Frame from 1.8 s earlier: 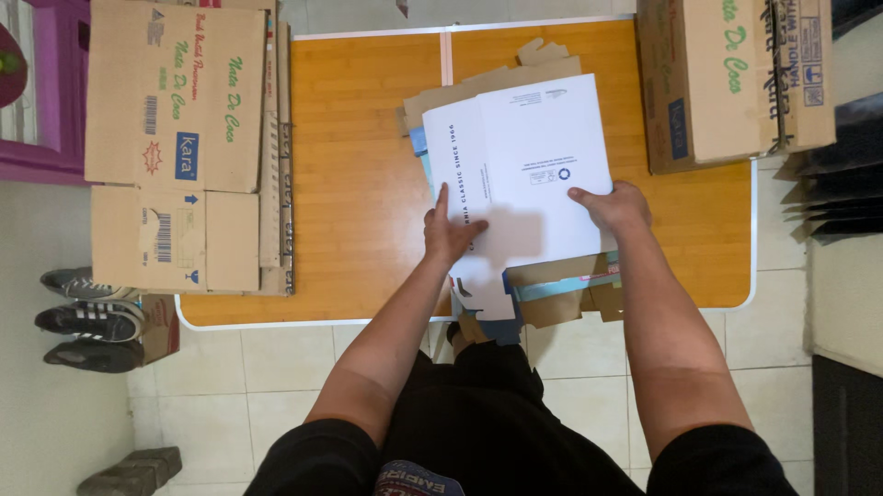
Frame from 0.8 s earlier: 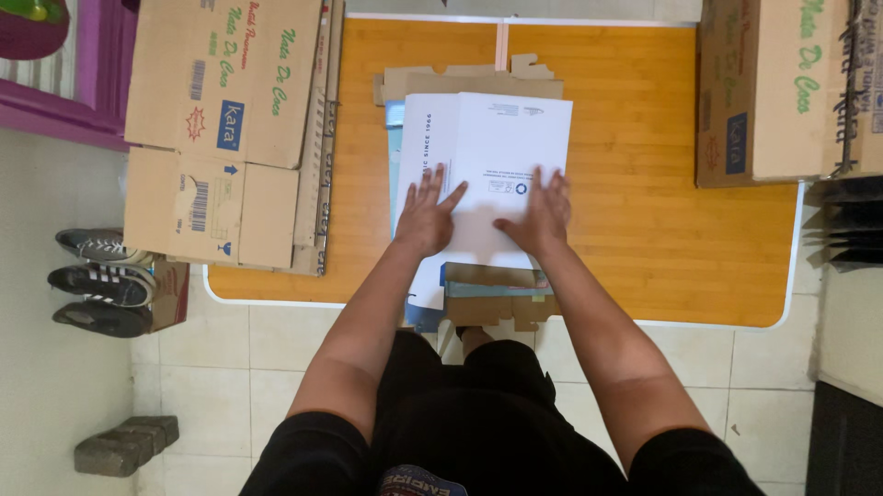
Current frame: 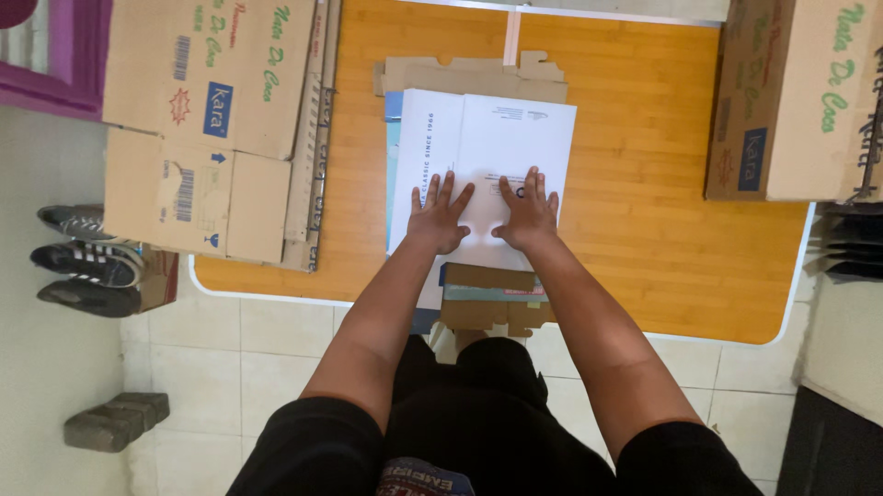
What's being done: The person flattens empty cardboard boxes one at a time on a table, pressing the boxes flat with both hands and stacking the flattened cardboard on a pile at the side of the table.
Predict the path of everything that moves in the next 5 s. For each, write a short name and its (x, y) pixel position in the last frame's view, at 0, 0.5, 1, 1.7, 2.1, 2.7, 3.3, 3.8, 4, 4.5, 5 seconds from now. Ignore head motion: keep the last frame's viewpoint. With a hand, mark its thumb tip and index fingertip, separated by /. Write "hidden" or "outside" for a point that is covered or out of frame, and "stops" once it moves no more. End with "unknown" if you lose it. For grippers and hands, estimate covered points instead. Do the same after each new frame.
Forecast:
stack of flattened cartons with white top sheet: (477, 189) (476, 184) (475, 181) (472, 185) (475, 184) (475, 184) (470, 183) (476, 139) (477, 143) (479, 175) (477, 165)
left hand: (470, 231)/(470, 185) (469, 226)/(470, 178) (445, 266)/(445, 207) (416, 251)/(436, 211) (433, 262)/(437, 215) (434, 290)/(434, 209) (440, 253)/(418, 209) (435, 204)/(414, 154) (435, 205)/(416, 155) (438, 238)/(419, 193) (442, 223)/(448, 192)
right hand: (491, 235)/(502, 177) (495, 264)/(496, 218) (500, 253)/(510, 214) (499, 247)/(509, 216) (507, 253)/(505, 216) (496, 272)/(501, 211) (504, 268)/(505, 209) (504, 228)/(507, 171) (501, 234)/(508, 173) (495, 258)/(510, 209) (499, 237)/(506, 193)

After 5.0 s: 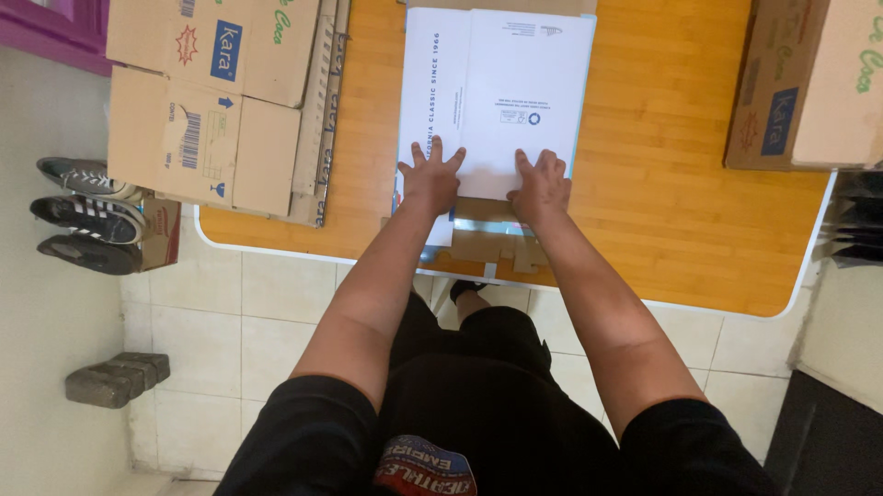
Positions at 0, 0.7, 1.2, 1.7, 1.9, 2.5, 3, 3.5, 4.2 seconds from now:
stack of flattened cartons with white top sheet: (493, 123) (498, 119) (490, 122) (476, 105) (444, 84) (266, 41) (235, 13) (252, 23) (245, 20)
left hand: (454, 182)/(462, 150) (454, 173)/(444, 113) (448, 173)/(430, 116) (425, 148)/(407, 77) (395, 129)/(374, 58) (258, 96)/(234, 41) (229, 73)/(213, 23) (284, 78)/(271, 28) (276, 76)/(263, 24)
right hand: (511, 198)/(521, 154) (515, 207)/(551, 123) (509, 205)/(557, 124) (492, 189)/(554, 98) (469, 172)/(531, 71) (335, 133)/(372, 28) (288, 111)/(327, 31) (315, 125)/(312, 47) (308, 124)/(307, 45)

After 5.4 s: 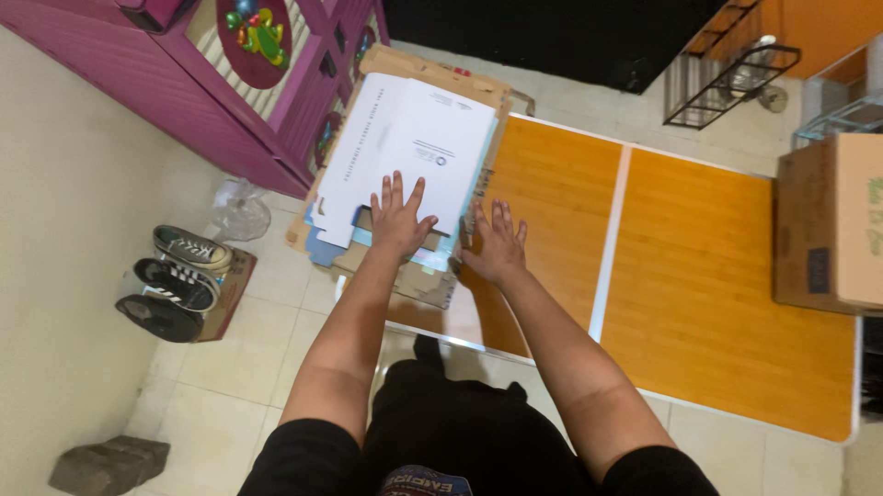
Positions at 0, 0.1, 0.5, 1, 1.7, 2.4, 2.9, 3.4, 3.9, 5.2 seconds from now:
stack of flattened cartons with white top sheet: (408, 168) (380, 184) stops
brown Nata De Coco cardboard box: (839, 223) (839, 223) (839, 223) (839, 223) (839, 223) (839, 223) (734, 222) (718, 221) (667, 230) (575, 256)
left hand: (435, 220)/(421, 179) (440, 226)/(425, 185) (466, 240)/(448, 199) (521, 254)/(511, 210) (614, 255)/(625, 208) (685, 277)/(739, 236) (713, 237)/(760, 238) (675, 275)/(744, 239) (656, 304)/(695, 246) (573, 317)/(579, 282)
right hand: (460, 257)/(478, 202) (470, 264)/(490, 209) (511, 284)/(534, 229) (554, 282)/(589, 230) (645, 293)/(703, 259) (700, 285)/(778, 262) (685, 287)/(746, 264) (673, 294)/(722, 272) (646, 304)/(688, 276) (595, 317)/(624, 289)

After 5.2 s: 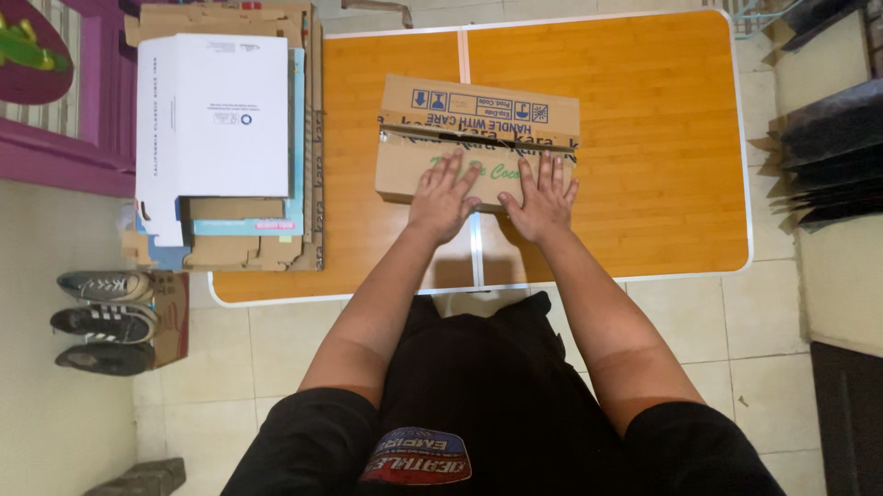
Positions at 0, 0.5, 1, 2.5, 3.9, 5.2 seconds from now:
brown Nata De Coco cardboard box: (477, 143) (468, 152) (467, 159) (476, 162) stops
left hand: (479, 201)/(476, 164) (463, 198)/(435, 151) (461, 205)/(427, 148) (475, 214)/(448, 150) (474, 214)/(445, 143) (453, 210)/(413, 154)
right hand: (501, 194)/(525, 158) (494, 198)/(509, 157) (486, 207)/(493, 142) (505, 214)/(498, 147) (504, 212)/(502, 135) (510, 208)/(550, 129)

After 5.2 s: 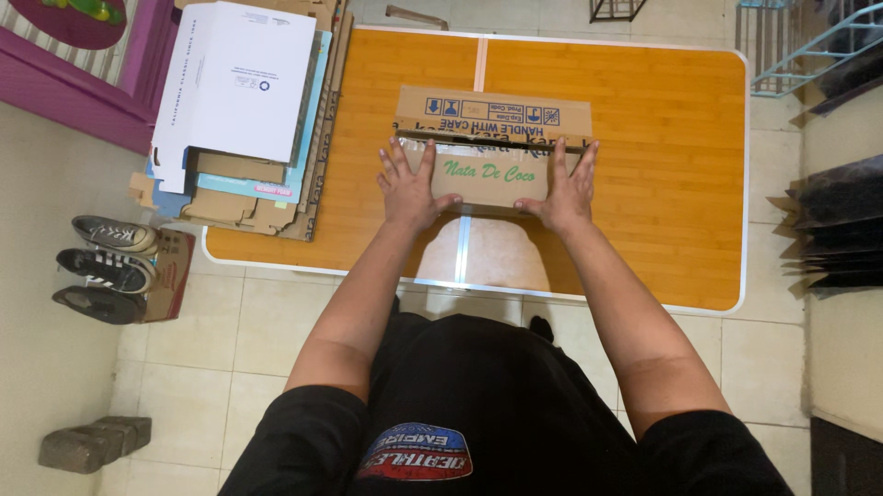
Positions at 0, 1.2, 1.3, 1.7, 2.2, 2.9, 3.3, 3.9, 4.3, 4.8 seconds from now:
left hand: (460, 202)/(429, 141) (461, 189)/(443, 130) (460, 188)/(441, 134) (451, 187)/(438, 150) (436, 170)/(438, 157) (465, 223)/(457, 188) (448, 209)/(454, 168) (436, 223)/(440, 152) (446, 216)/(449, 172) (450, 206)/(448, 174)
right hand: (516, 208)/(564, 136) (520, 195)/(550, 134) (520, 191)/(539, 131) (510, 196)/(529, 156) (529, 194)/(523, 169) (509, 230)/(530, 202) (484, 211)/(505, 175) (491, 219)/(501, 182) (505, 225)/(509, 198) (487, 207)/(491, 191)

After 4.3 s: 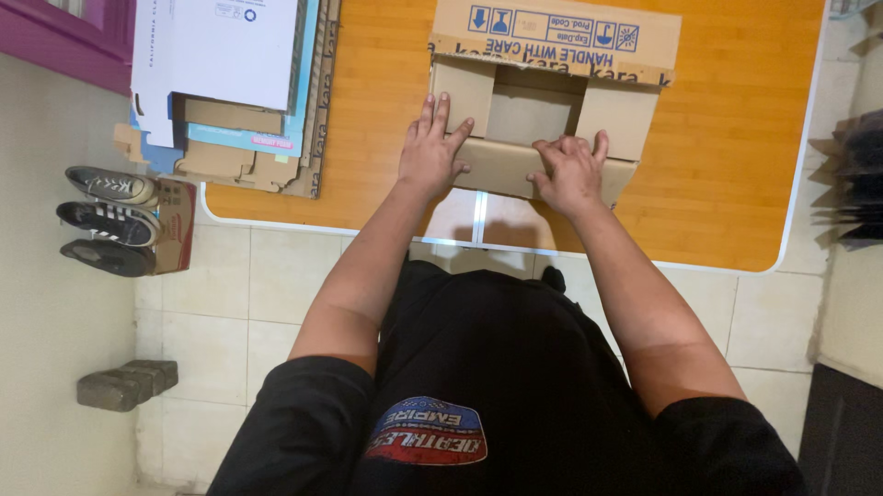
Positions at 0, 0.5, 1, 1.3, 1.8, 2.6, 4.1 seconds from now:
left hand: (467, 170)/(471, 119) (471, 159)/(469, 121) (474, 176)/(474, 131) (467, 171)/(460, 122) (437, 163)/(430, 98) (442, 149)/(441, 114) (423, 139)/(429, 106)
right hand: (531, 180)/(537, 149) (512, 160)/(517, 141) (518, 177)/(523, 154) (484, 155)/(496, 116) (459, 155)/(470, 108) (469, 147)/(471, 129) (448, 141)/(466, 110)

